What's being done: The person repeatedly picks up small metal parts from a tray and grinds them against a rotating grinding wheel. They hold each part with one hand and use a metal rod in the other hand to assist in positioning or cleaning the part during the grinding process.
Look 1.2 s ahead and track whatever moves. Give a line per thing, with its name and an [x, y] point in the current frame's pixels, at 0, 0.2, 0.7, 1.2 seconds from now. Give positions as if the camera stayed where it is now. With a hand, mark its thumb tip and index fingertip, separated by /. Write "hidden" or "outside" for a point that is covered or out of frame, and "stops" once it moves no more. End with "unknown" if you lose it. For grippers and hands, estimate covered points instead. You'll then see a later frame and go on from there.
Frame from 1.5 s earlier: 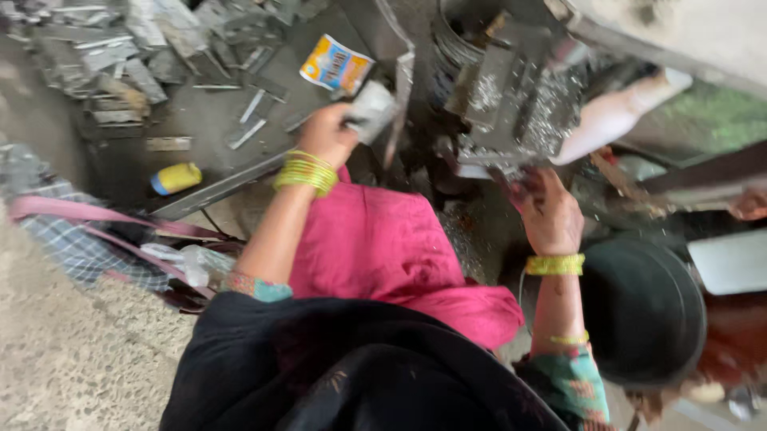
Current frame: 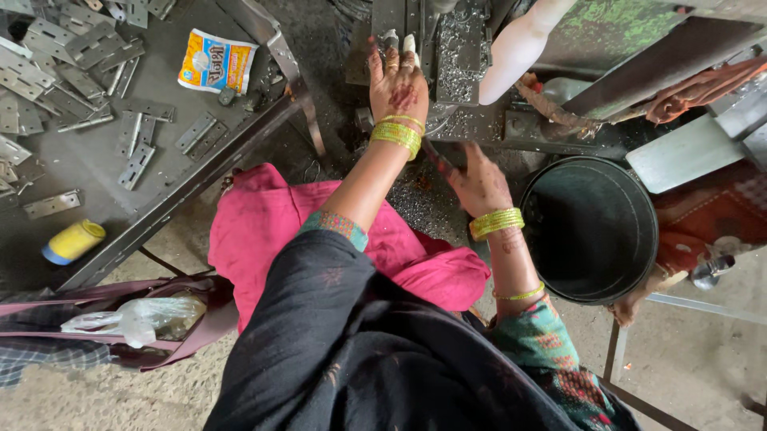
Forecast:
flat metal hinge plate: [393, 38] [398, 39] [398, 26] [399, 12]
bent metal lever handle: [439, 162] [434, 194] stops
left hand: [411, 80]/[410, 60] [414, 76]/[410, 59] [412, 62]/[407, 37] [415, 47]/[410, 25]
right hand: [453, 176]/[462, 157] [430, 209]/[446, 212] [433, 207]/[450, 207] [431, 204]/[447, 205]

